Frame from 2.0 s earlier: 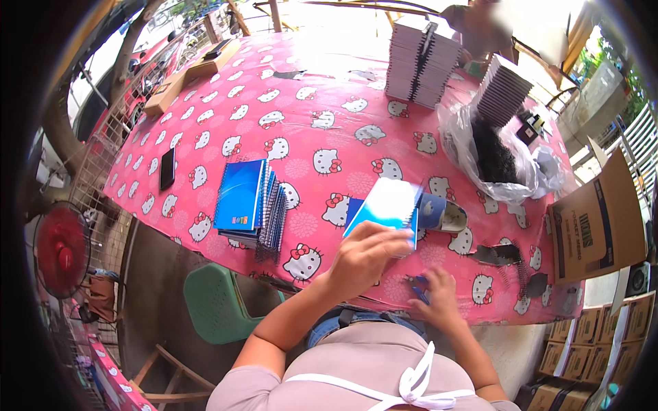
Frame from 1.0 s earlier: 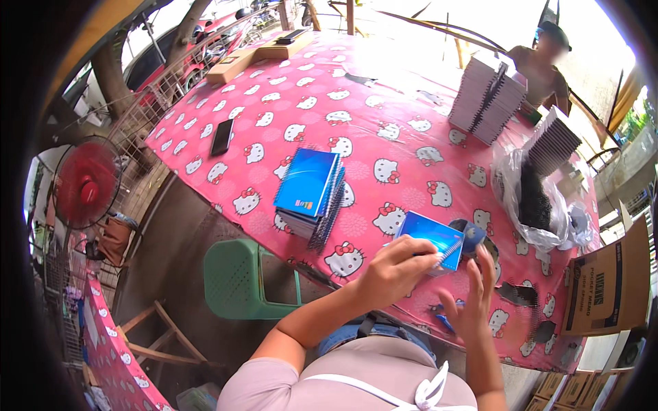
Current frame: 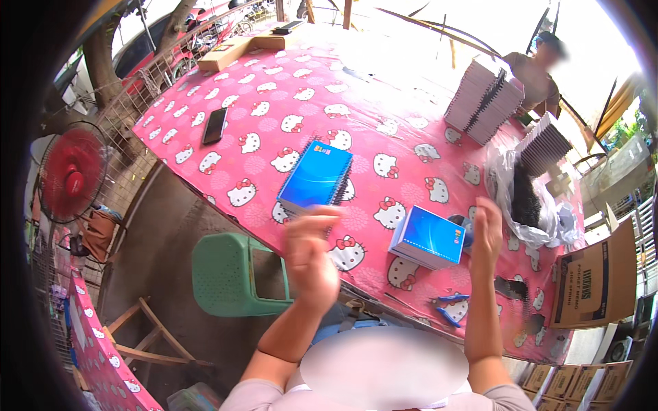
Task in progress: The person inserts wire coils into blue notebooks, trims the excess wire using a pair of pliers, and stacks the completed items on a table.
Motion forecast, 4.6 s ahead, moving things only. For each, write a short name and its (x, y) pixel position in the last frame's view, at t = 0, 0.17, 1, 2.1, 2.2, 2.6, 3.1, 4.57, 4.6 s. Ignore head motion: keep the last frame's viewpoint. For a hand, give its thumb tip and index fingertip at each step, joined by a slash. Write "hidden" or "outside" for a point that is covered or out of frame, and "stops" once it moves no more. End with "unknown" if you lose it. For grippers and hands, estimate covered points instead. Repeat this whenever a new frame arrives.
blue notebook: (433, 234) (433, 234) (410, 232) (462, 238) (470, 236) (469, 230) (477, 227) (464, 235) (465, 234)
stack of unbound blue notebooks: (428, 241) (428, 241) (400, 237) (441, 254) stops
black wire coil: hidden hidden hidden hidden hidden hidden (474, 256) (481, 274) (482, 271)
left hand: (320, 234)/(329, 209) (386, 214)/(392, 216) (368, 218)/(376, 226) (412, 217)/(400, 191) (427, 229)/(418, 190) (458, 240)/(461, 230) (469, 244)/(464, 231) (466, 248)/(464, 234) (464, 248)/(463, 234)
right hand: (471, 214)/(467, 206) (484, 247)/(456, 248) (437, 184)/(406, 200) (464, 248)/(472, 246) (464, 250)/(475, 247) (462, 254)/(475, 245) (483, 261)/(490, 246) (469, 257)/(482, 246) (472, 254)/(484, 244)

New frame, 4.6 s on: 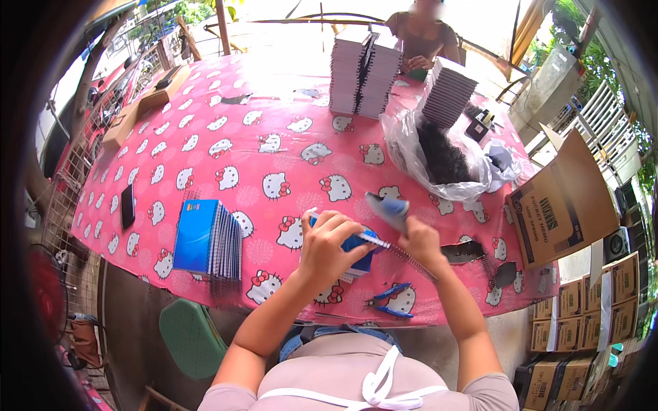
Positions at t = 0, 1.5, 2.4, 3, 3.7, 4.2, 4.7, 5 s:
blue-handled pliers: (387, 301) (387, 301) (358, 296) (393, 296) stops
blue notebook: (352, 237) (357, 232) (334, 244) (193, 235) stops
blue notebook: (362, 263) (362, 263) (362, 263) (362, 263) (346, 249) (349, 239) (343, 244) (336, 242)
black wire coil: (406, 257) (361, 214) (353, 247) (210, 236) stops
left hand: (368, 246)/(359, 233) (331, 227)/(326, 212) (339, 271)/(337, 263) (171, 253)/(166, 252) (317, 248)/(308, 228) (327, 250)/(310, 209) (354, 252)/(356, 244) (351, 250)/(353, 241)
right hand: (399, 238)/(409, 222) (400, 227)/(403, 205) (366, 294)/(357, 287) (381, 248)/(391, 239) (369, 239)/(377, 232) (366, 246)/(380, 237) (470, 246)/(490, 234) (475, 241)/(479, 239)

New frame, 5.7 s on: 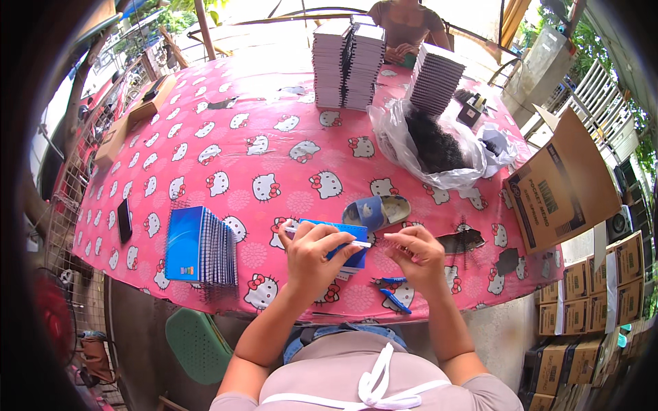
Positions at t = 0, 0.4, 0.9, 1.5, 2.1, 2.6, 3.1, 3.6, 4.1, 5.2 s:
blue-handled pliers: (391, 291) (391, 291) (391, 291) (391, 291) (391, 291) (391, 291) (391, 291) (391, 291) (365, 283) (396, 289)
blue slide sandal: (376, 213) (376, 213) (376, 213) (376, 213) (410, 227) (375, 205) (376, 201) (385, 216) stops
blue notebook: (331, 239) (330, 243) (331, 239) (327, 247) (335, 242) (338, 243) (333, 245) (312, 234) (325, 241) (187, 236)
blue notebook: (353, 257) (353, 257) (353, 257) (353, 257) (353, 257) (353, 257) (353, 257) (353, 257) (353, 257) (335, 239)
black wire coil: (391, 241) (380, 241) (378, 244) (383, 248) (368, 243) (353, 237) (344, 235) (336, 226) (345, 240) hidden
left hand: (359, 246)/(349, 242) (359, 249)/(350, 241) (357, 248)/(349, 238) (355, 254)/(350, 239) (357, 252)/(347, 237) (345, 242)/(334, 218) (311, 236)/(305, 219) (331, 259)/(322, 249) (341, 267)/(334, 261) (208, 201)/(208, 178)
right hand: (388, 251)/(388, 234) (385, 246)/(377, 235) (377, 246)/(376, 236) (393, 221)/(391, 207) (398, 228)/(397, 201) (389, 205)/(386, 197) (358, 212)/(359, 193) (397, 259)/(405, 235) (366, 294)/(370, 267) (365, 235)/(367, 232)

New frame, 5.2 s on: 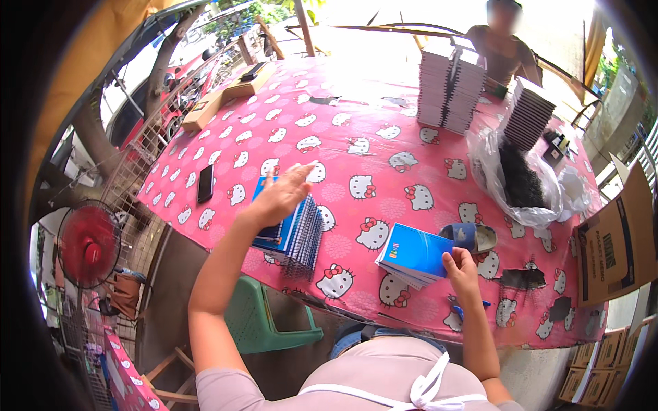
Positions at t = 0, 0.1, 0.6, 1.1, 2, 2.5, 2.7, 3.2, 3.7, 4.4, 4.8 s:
blue slide sandal: (468, 237) (468, 237) (468, 237) (468, 237) (468, 237) (468, 237) (468, 237) (468, 236) (510, 260) (457, 245) (443, 243)
blue notebook: (417, 250) (419, 251) (418, 252) (425, 251) (424, 247) (425, 248) (423, 247) (432, 251) (428, 253) (412, 253) (399, 254)
black wire coil: hidden hidden hidden hidden (473, 269) (465, 261) (460, 259) (481, 272) (454, 260) (414, 248) (404, 246)
left hand: (311, 187)/(312, 166) (319, 192)/(317, 169) (341, 224)/(340, 175) (402, 251)/(388, 211) (446, 261)/(443, 247) (447, 260)/(443, 251) (443, 260)/(440, 248) (441, 257)/(440, 245) (442, 261)/(438, 244) (406, 250)/(404, 233) (397, 249)/(402, 235)
right hand: (445, 252)/(446, 251) (445, 253)/(447, 251) (442, 252)/(447, 249) (444, 260)/(454, 254) (474, 277)/(477, 264) (461, 265)/(462, 259) (457, 260)/(460, 255) (476, 255)/(483, 235) (484, 245)/(488, 236) (463, 240)/(465, 221) (447, 243)/(452, 222)

